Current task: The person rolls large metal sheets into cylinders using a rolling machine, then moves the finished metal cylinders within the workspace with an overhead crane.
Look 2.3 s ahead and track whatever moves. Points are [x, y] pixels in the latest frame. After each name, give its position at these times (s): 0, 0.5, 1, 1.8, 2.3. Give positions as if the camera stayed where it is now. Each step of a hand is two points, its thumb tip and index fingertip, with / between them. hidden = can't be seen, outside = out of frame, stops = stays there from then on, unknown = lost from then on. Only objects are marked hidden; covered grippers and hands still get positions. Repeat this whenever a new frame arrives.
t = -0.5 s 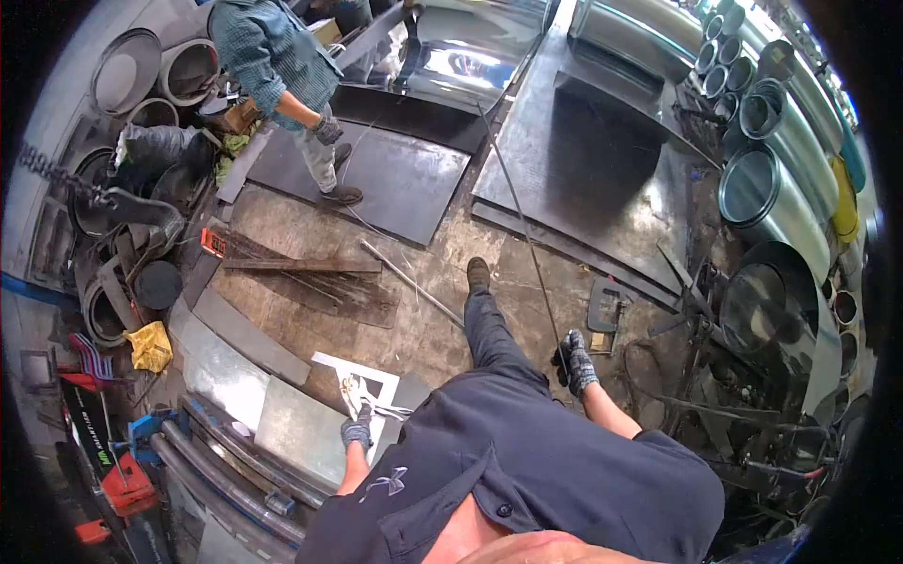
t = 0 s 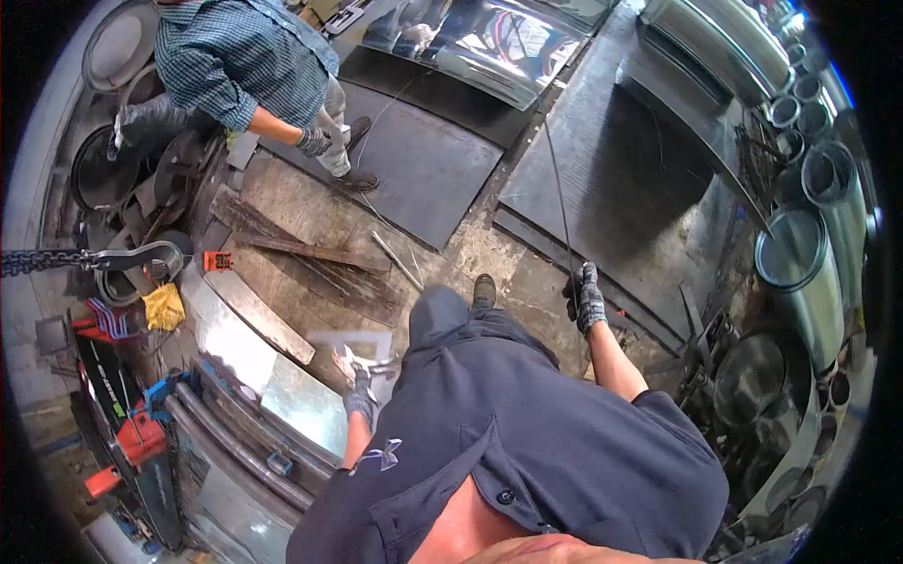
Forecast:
long steel ruler: [562, 204] [537, 59] [515, 23] outside outside
metal square and locking pliers bunch: [354, 361] [374, 171] [385, 49] outside outside
left hand: [377, 377]/[373, 396] [379, 180]/[372, 207] [384, 47]/[378, 73] outside/[411, 9] outside
right hand: [592, 262]/[573, 288] [583, 154]/[569, 176] [560, 55]/[557, 73] [528, 6]/[530, 19] outside

